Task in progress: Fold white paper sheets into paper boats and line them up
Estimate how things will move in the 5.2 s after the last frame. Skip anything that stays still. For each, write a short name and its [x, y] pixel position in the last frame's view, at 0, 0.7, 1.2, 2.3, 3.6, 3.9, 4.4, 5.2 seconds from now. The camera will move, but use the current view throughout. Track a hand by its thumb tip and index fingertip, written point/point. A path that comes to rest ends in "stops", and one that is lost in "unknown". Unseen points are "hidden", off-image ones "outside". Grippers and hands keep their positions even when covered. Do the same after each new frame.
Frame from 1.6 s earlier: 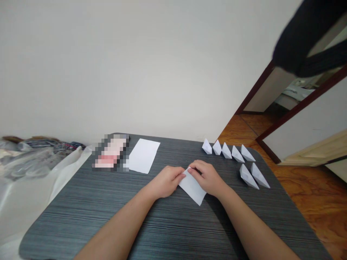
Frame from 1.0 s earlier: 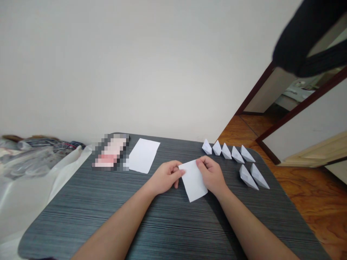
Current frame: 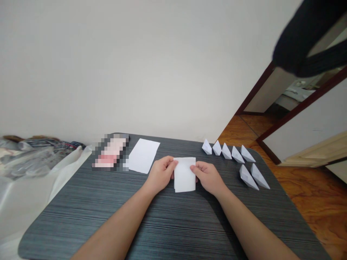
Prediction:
folded white paper sheet: [185, 175] [183, 167] [179, 161] [187, 174] [185, 172] [185, 168] stops
left hand: [178, 161]/[177, 169] [176, 161]/[174, 169] [172, 158]/[172, 164] [181, 166]/[176, 175] [175, 164]/[180, 168] [178, 164]/[180, 162] stops
right hand: [192, 167]/[192, 175] [191, 169]/[191, 178] [187, 173]/[187, 180] [196, 162]/[196, 172] [195, 168]/[189, 167] [195, 165]/[190, 158] [192, 167]/[189, 161] [192, 167]/[189, 160]

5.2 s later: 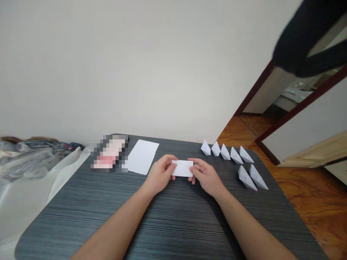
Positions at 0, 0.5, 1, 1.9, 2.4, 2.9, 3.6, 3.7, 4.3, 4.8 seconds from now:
folded white paper sheet: [183, 168] [180, 178] [178, 175] [178, 178] [180, 172] [183, 169] [182, 171] [181, 169] [178, 169] [182, 174]
left hand: [177, 164]/[178, 161] [183, 170]/[184, 174] [179, 167]/[177, 172] [178, 167]/[178, 175] [177, 164]/[179, 173] [177, 163]/[180, 173] [178, 164]/[179, 169] [177, 162]/[178, 161] [178, 164]/[177, 165] [181, 169]/[178, 178]
right hand: [191, 168]/[188, 161] [187, 175]/[183, 165] [188, 174]/[182, 170] [187, 175]/[183, 168] [191, 169]/[188, 162] [194, 166]/[191, 160] [191, 168]/[190, 169] [190, 168]/[191, 169] [189, 174]/[186, 165] [189, 175]/[188, 172]

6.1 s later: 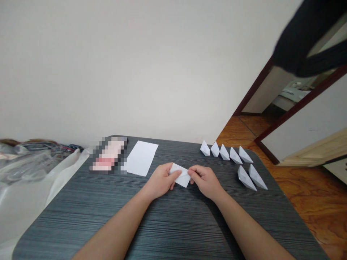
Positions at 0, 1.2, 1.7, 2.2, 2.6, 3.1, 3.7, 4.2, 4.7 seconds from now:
left hand: [181, 171]/[179, 178] [182, 174]/[179, 181] [184, 176]/[182, 170] [183, 175]/[184, 173] [183, 174]/[183, 175] [182, 171]/[181, 172] [182, 173]/[183, 174] stops
right hand: [189, 172]/[188, 177] [186, 175]/[189, 183] [187, 174]/[189, 182] [188, 173]/[190, 180] [189, 171]/[190, 180] [197, 165]/[193, 171] [193, 170]/[192, 177] [193, 171]/[189, 174] [192, 172]/[187, 172]

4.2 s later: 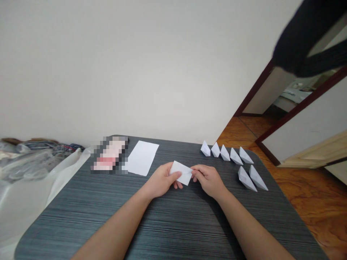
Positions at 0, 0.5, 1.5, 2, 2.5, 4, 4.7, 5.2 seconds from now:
left hand: [183, 173]/[183, 174] [183, 173]/[183, 174] [182, 172]/[182, 174] [182, 175]/[180, 162] [181, 175]/[180, 164] [183, 173]/[185, 174] [181, 171]/[183, 175] [182, 170]/[182, 175]
right hand: [193, 171]/[189, 174] [192, 172]/[187, 172] [190, 171]/[190, 177] [188, 175]/[187, 181] [188, 175]/[187, 180] [193, 170]/[191, 175] [192, 175]/[184, 172] [193, 170]/[187, 167]

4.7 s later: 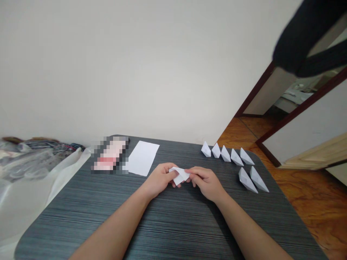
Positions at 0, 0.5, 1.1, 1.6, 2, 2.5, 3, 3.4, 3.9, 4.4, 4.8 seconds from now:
right hand: [191, 175]/[184, 172] [193, 171]/[187, 167] [191, 171]/[188, 180] [191, 171]/[190, 181] [190, 172]/[191, 181] [189, 173]/[190, 180] [189, 177]/[187, 181] [190, 175]/[188, 179] stops

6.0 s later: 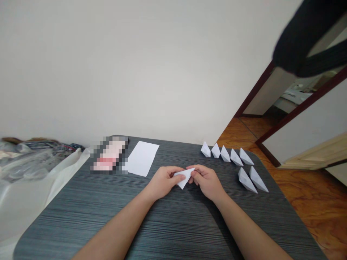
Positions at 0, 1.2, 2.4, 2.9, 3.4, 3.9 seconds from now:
left hand: [185, 176]/[189, 175] [184, 178]/[184, 181] [184, 176]/[184, 181] [185, 175]/[186, 176] stops
right hand: [192, 172]/[187, 169] [187, 176]/[186, 180] [191, 175]/[190, 180] [192, 172]/[191, 174] [191, 172]/[190, 172] [186, 178]/[187, 182]

